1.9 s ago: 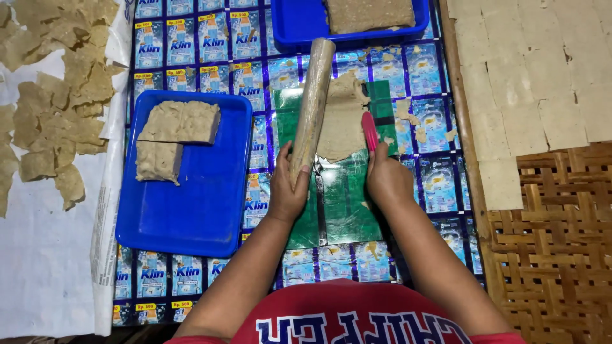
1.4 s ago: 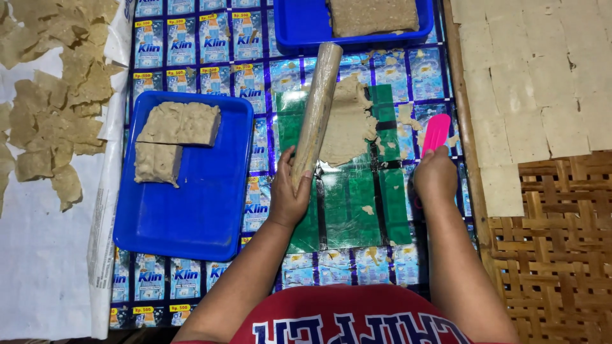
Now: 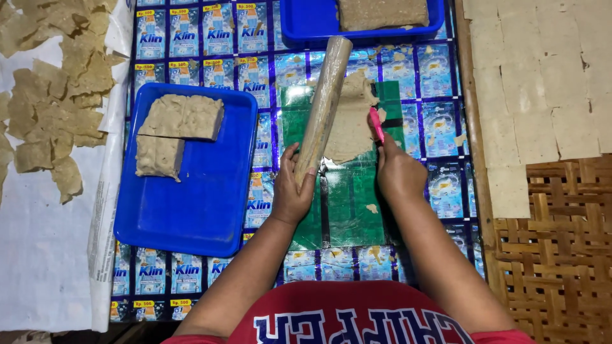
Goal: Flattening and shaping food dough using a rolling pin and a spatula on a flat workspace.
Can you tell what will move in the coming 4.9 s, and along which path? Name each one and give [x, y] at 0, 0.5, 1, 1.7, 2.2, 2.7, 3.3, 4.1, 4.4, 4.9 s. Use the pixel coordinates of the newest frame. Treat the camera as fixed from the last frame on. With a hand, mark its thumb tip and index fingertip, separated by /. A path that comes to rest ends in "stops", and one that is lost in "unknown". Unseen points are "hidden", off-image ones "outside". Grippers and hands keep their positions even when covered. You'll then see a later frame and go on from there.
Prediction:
plastic-wrapped rolling pin: [322, 113] [321, 113] [302, 98] [344, 142] [347, 152] [346, 123] [355, 172] [346, 123] [347, 148] [360, 189]
pink plastic spatula: [381, 138] [394, 146] [331, 191] [331, 238] stops
left hand: [311, 170]/[298, 145] [311, 171]/[296, 146] [305, 158]/[287, 135] [312, 142]/[320, 127] [313, 153]/[303, 126] [304, 101]/[289, 68] [316, 193]/[314, 163] [304, 96]/[290, 64] [310, 138]/[306, 111] [317, 216]/[313, 185]
right hand: [382, 150]/[383, 137] [390, 158]/[396, 140] [333, 203]/[333, 184] [374, 125]/[380, 96] [373, 147]/[400, 111] [370, 77]/[386, 41] [382, 182]/[400, 144] [367, 77]/[384, 43] [375, 124]/[384, 97] [387, 205]/[405, 169]

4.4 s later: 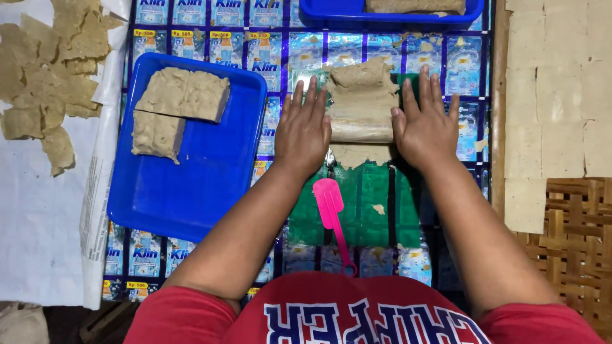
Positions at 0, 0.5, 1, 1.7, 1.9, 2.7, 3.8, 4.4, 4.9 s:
plastic-wrapped rolling pin: [362, 131] [372, 174] [368, 119] [366, 125] [365, 140] [367, 130] [381, 157] [324, 119] [305, 114]
pink plastic spatula: [335, 222] [335, 222] [335, 222] [335, 222] [335, 222] [335, 222] [335, 222] [353, 236] [361, 231]
left hand: [327, 117]/[324, 89] [325, 197]/[325, 166] [338, 92]/[324, 60] [333, 110]/[325, 78] [334, 139]/[327, 107] [345, 118]/[327, 85] [352, 172]/[343, 139] [312, 171]/[291, 153] [306, 165]/[306, 147]
right hand: [395, 109]/[406, 82] [397, 193]/[420, 159] [400, 83]/[416, 58] [397, 102]/[410, 72] [397, 129]/[413, 100] [389, 112]/[414, 80] [393, 172]/[419, 141] [353, 235]/[347, 207] [346, 230]/[354, 212]

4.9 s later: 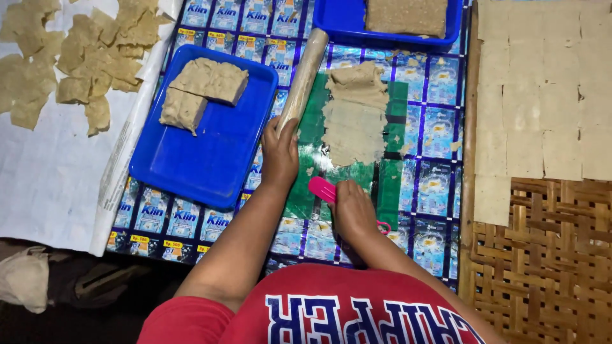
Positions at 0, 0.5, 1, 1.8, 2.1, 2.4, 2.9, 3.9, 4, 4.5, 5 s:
pink plastic spatula: [342, 202] [442, 132] [435, 119] [389, 112] [370, 112] [432, 134] [425, 153] [364, 150] [372, 152] [385, 200] [384, 182]
left hand: [297, 138]/[298, 120] [299, 140]/[302, 126] [299, 140]/[303, 126] stops
right hand: [330, 207]/[339, 190] [428, 130]/[422, 129] [419, 117]/[418, 119] [375, 117]/[375, 117] [356, 117]/[356, 115] [421, 134]/[420, 129] [414, 155]/[409, 152] [354, 153]/[347, 148] [366, 156]/[361, 147] [385, 191]/[394, 191] [384, 171]/[395, 165]

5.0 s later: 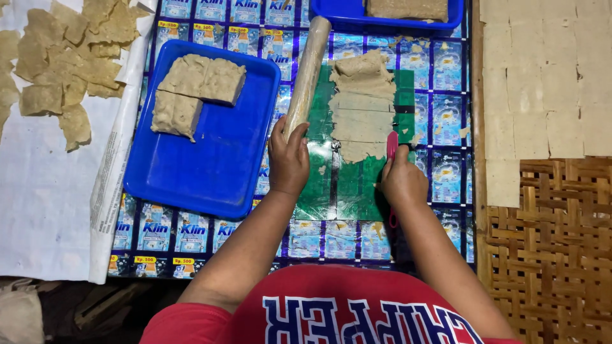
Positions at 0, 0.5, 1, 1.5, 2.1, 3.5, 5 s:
pink plastic spatula: [393, 175] [395, 148] [348, 190] [348, 178] [350, 141] [385, 181] [432, 183]
small ragged dough offcut: [361, 152] [361, 152] [361, 152] [361, 152] hidden [334, 160] [332, 157]
left hand: [305, 139]/[310, 124] [305, 140]/[310, 126] [305, 140]/[309, 125] [305, 141]/[309, 125] [305, 142]/[309, 127] [306, 140]/[308, 126] [325, 140]/[319, 123]
right hand: [391, 162]/[401, 155] [393, 134]/[404, 129] [344, 178]/[353, 173] [344, 165]/[354, 161] [345, 127]/[355, 124] [383, 190]/[379, 171] [428, 188]/[419, 173]

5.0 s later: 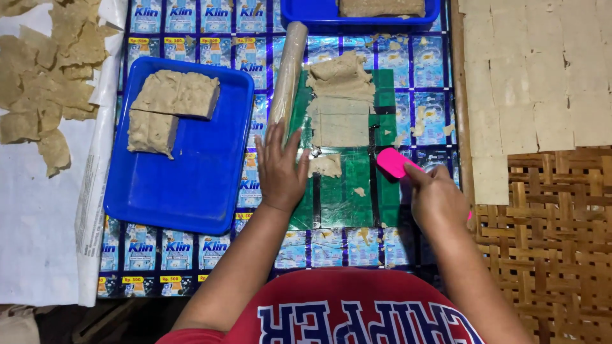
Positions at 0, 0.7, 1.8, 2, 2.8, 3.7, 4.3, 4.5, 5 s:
plastic-wrapped rolling pin: [286, 88] [265, 87] stops
pink plastic spatula: [421, 182] [409, 157] [406, 148] [406, 148] [406, 148] [406, 148] [399, 154] [360, 185] [369, 128]
ragged sheet of beige dough: [340, 91] [340, 91] [340, 91] [340, 91] [340, 91] [340, 91] [340, 91] [340, 91] [341, 78]
thin cut dough square: [343, 130] [344, 126] [434, 196] [471, 203] [549, 162] [530, 177] stops
small ragged dough offcut: [325, 165] [325, 165] [325, 165] [325, 165] [325, 165] [325, 165] [325, 165] [325, 165] [324, 102]
left hand: [308, 148]/[301, 131] [347, 132]/[347, 125] [419, 173]/[419, 176] [445, 183]/[435, 189] [471, 221]/[476, 211] [449, 204]/[456, 205] [307, 171]/[311, 158] [300, 173]/[298, 151] [308, 168]/[301, 149]
right hand: [416, 188]/[406, 173] [410, 162]/[410, 156] [446, 201]/[447, 191] [485, 204]/[485, 192] [553, 178]/[567, 168] [534, 184]/[542, 168] [408, 169]/[399, 151] [368, 193]/[353, 182] [375, 132]/[362, 123]

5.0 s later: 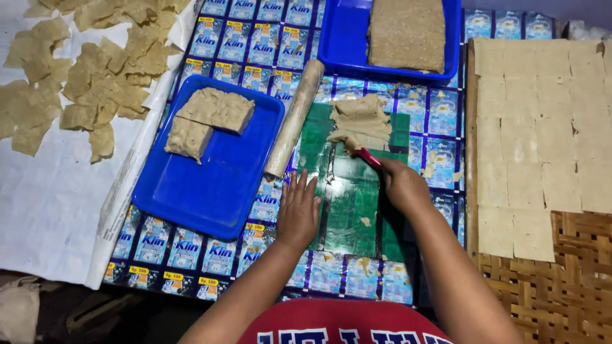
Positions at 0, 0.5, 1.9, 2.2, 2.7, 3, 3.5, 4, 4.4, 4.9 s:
plastic-wrapped rolling pin: [294, 119] [294, 119] [294, 119] [294, 119] [304, 148] [345, 170] [358, 146] [356, 149] [353, 153] [355, 178]
pink plastic spatula: [382, 169] [380, 153] [377, 167] [382, 179] [353, 234] [347, 237] stops
ragged sheet of beige dough: [361, 121] [350, 115] [364, 128] [366, 130] [357, 135] stops
left hand: [319, 199]/[316, 180] [331, 127]/[329, 106] [352, 153]/[363, 115] [357, 159]/[358, 111] [299, 169]/[286, 143] [327, 189]/[335, 156] [339, 133]/[325, 131] [327, 127]/[321, 117] [326, 134]/[324, 113] [330, 167]/[325, 143]
right hand: [387, 173]/[376, 163] [389, 166]/[369, 147] [381, 194]/[369, 160] [386, 202]/[375, 178] [362, 222]/[355, 208] [367, 160]/[374, 137] [384, 125]/[398, 140] [385, 132]/[396, 122] [374, 136]/[388, 112] [374, 176]/[396, 143]

